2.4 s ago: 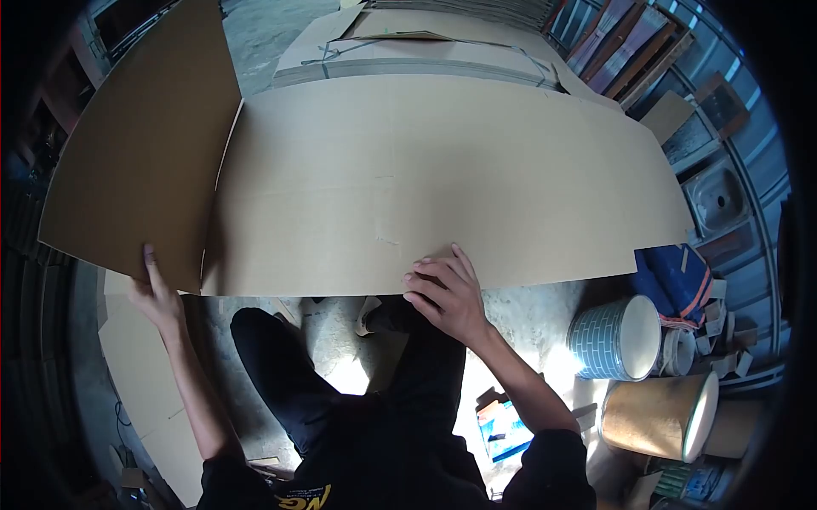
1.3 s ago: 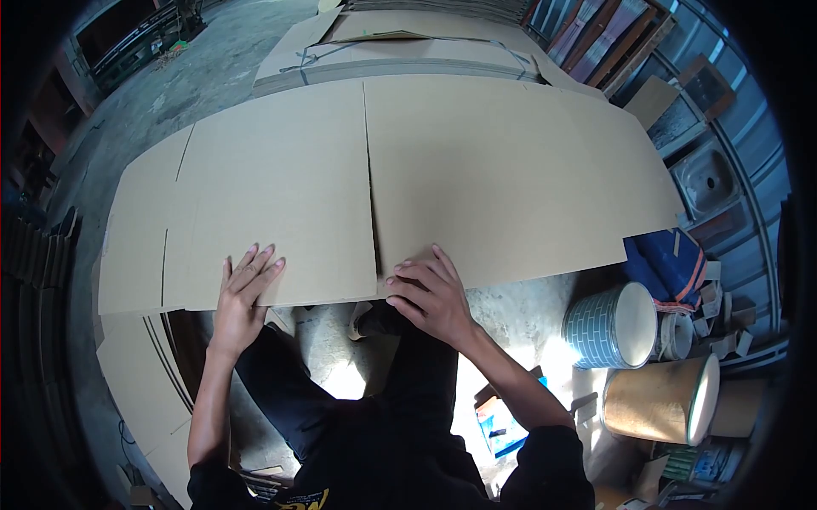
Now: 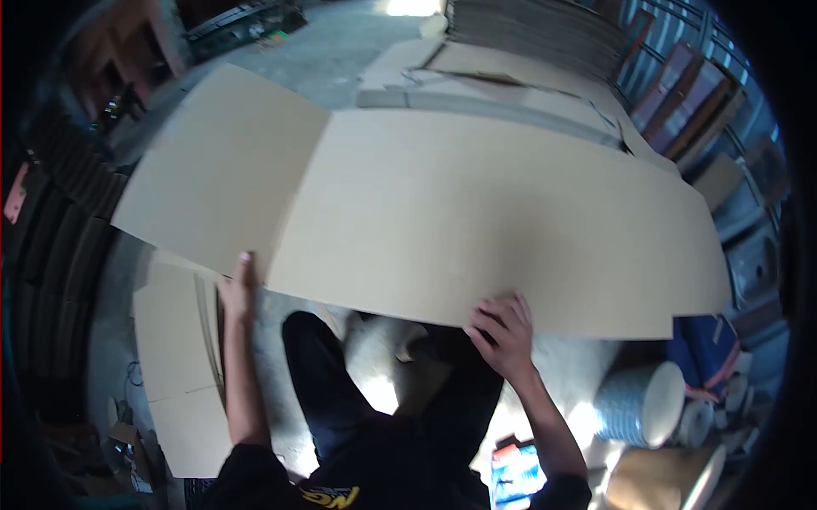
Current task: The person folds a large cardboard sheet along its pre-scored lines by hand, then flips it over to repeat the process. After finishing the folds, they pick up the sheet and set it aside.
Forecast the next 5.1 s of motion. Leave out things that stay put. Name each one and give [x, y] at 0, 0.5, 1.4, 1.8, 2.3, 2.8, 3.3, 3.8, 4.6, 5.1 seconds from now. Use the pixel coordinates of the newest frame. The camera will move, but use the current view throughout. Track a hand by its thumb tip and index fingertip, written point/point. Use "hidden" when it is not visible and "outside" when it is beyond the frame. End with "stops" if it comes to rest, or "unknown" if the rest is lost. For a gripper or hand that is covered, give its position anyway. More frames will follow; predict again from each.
large scored cardboard sheet: [440, 217] [456, 219] [439, 209] [452, 216] [470, 221] [468, 220] [412, 214] [464, 214] [545, 237] [525, 228]
left hand: [245, 254]/[235, 246] [246, 254]/[240, 245] [246, 256]/[242, 249] [246, 254]/[242, 246] [246, 254]/[243, 246] [246, 253]/[243, 246] [262, 265]/[258, 249] [288, 285]/[294, 253] [295, 281]/[285, 251] [265, 267]/[270, 259]

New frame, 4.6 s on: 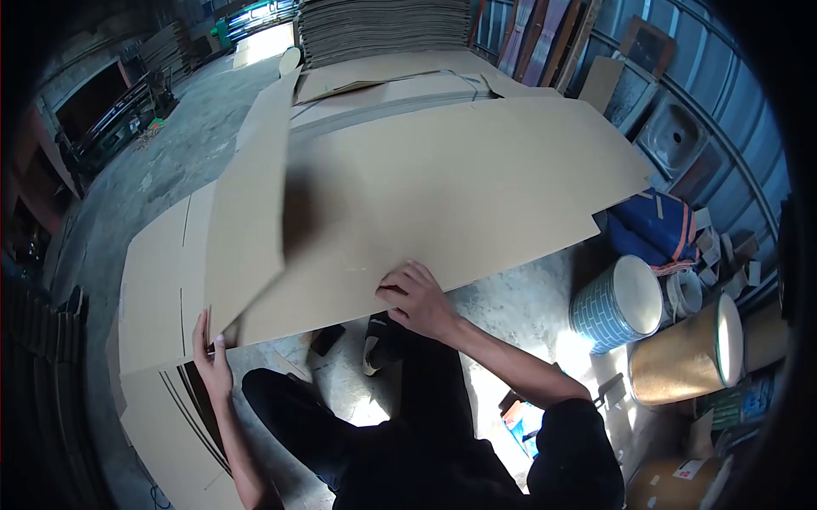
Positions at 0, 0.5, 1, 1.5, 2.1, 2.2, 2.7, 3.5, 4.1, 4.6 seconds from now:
large scored cardboard sheet: [415, 204] [396, 206] [393, 213] [394, 214] [396, 215] [400, 216] [477, 173] [664, 228] [680, 291] [683, 280]
left hand: [227, 335]/[210, 314] [201, 335]/[205, 328] [244, 350]/[233, 318] [246, 354]/[237, 322] [239, 351]/[236, 322] [234, 352]/[230, 324] [159, 317]/[131, 302] [191, 296]/[180, 282] [230, 270]/[224, 254] [239, 281]/[238, 273]
right hand: [394, 311]/[383, 296] [393, 310]/[382, 294] [393, 308]/[383, 293] [388, 306]/[371, 287] [385, 306]/[369, 290] [384, 304]/[370, 290] [397, 222]/[397, 220] unknown

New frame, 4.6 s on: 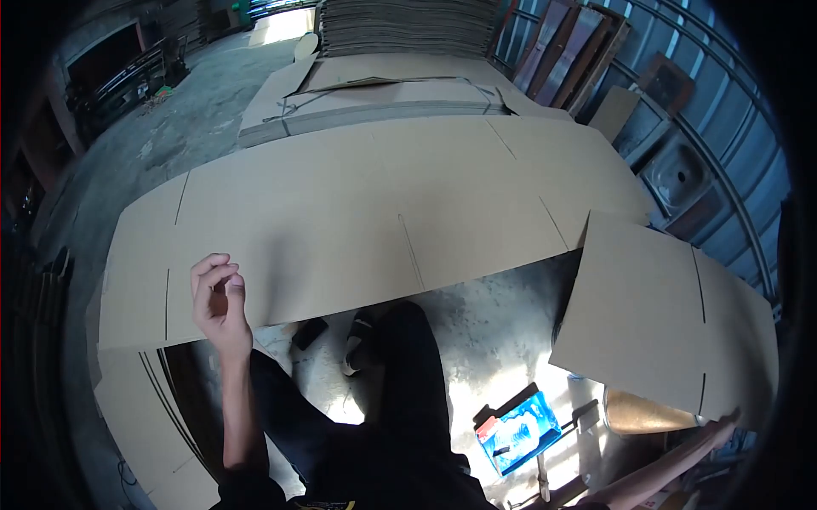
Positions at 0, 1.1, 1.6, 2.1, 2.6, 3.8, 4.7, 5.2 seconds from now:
large scored cardboard sheet: [670, 319] [610, 222] [504, 162] [430, 185] [436, 189] outside hidden hidden
left hand: [234, 276]/[234, 268] [222, 334]/[222, 329] [293, 378]/[296, 360] [300, 388]/[303, 363] [295, 376]/[296, 355] unknown

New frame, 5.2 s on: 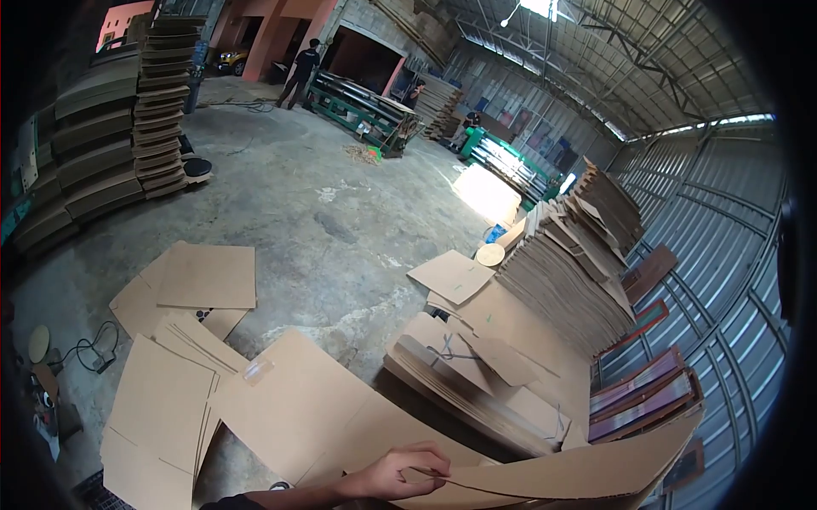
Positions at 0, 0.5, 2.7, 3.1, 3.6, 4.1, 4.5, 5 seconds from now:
large scored cardboard sheet: [574, 474] [563, 503] [550, 311] [551, 301] [582, 306] [499, 352] [474, 406] [437, 445]
left hand: [439, 480]/[448, 472] [493, 396]/[504, 392] [704, 71]/[724, 60] outside [537, 33]/[549, 18] [358, 311]/[342, 275] [334, 377]/[311, 352] [366, 377]/[368, 363]
right hand: [578, 482]/[583, 474] [588, 475]/[591, 468] [572, 436]/[558, 442] [600, 434]/[584, 442] [649, 457]/[641, 458] [659, 467]/[662, 470] [631, 468]/[644, 472] [559, 485]/[574, 485]

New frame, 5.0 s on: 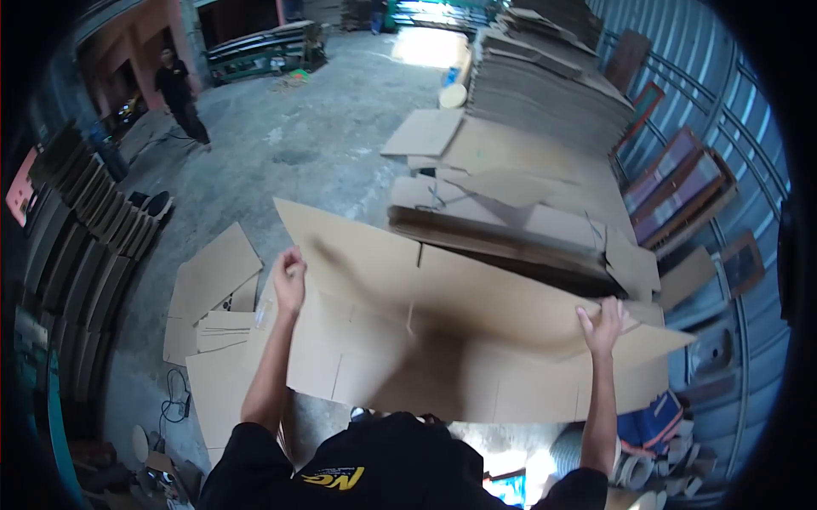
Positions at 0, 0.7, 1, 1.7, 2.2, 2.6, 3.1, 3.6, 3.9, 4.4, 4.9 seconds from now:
large scored cardboard sheet: [460, 300] [481, 334] [494, 261] [491, 265] [474, 287] [474, 287] hidden hidden hidden hidden hidden
large scored cardboard sheet: [453, 376] [453, 376] [453, 376] [453, 376] [453, 376] [453, 376] [453, 376] [438, 361] [424, 347] [462, 388] [457, 393]
left hand: [301, 264]/[297, 250] [467, 284]/[470, 279] [509, 197]/[509, 192] [492, 247]/[502, 237] [449, 414]/[453, 398] [385, 426]/[384, 414] [287, 384]/[273, 379] unknown
right hand: [578, 309]/[598, 305] [604, 338]/[605, 330] [622, 259]/[624, 247] [575, 263]/[574, 256] [526, 365]/[533, 351] [518, 380]/[527, 369] [517, 374]/[528, 366] unknown

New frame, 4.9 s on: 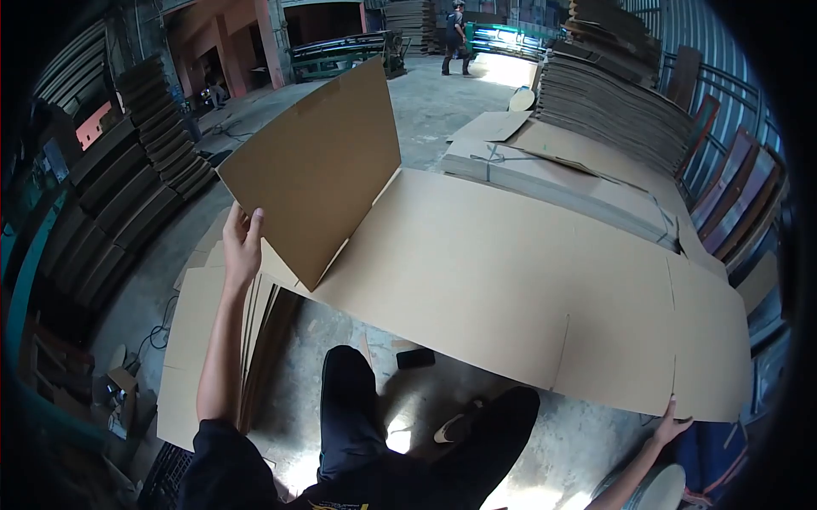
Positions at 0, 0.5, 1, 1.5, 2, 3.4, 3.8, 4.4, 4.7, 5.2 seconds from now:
large scored cardboard sheet: [492, 280] [485, 275] [504, 282] [525, 278] [498, 290] [534, 306] [528, 302] stops
left hand: [257, 209]/[257, 192] [251, 215]/[247, 194] [256, 213]/[248, 190] [260, 214]/[253, 193] [269, 220]/[262, 196] [414, 349]/[433, 319] [413, 358]/[433, 312] [419, 359]/[437, 312] [424, 358]/[436, 312] [449, 370]/[457, 348]
right hand: [680, 399]/[693, 403] [695, 407]/[701, 408] [746, 394]/[755, 398] [719, 370]/[740, 335] [522, 410]/[515, 375] [510, 388]/[523, 371] [512, 388]/[525, 370] [509, 387]/[525, 368] [482, 378]/[500, 363] [476, 377]/[491, 362]

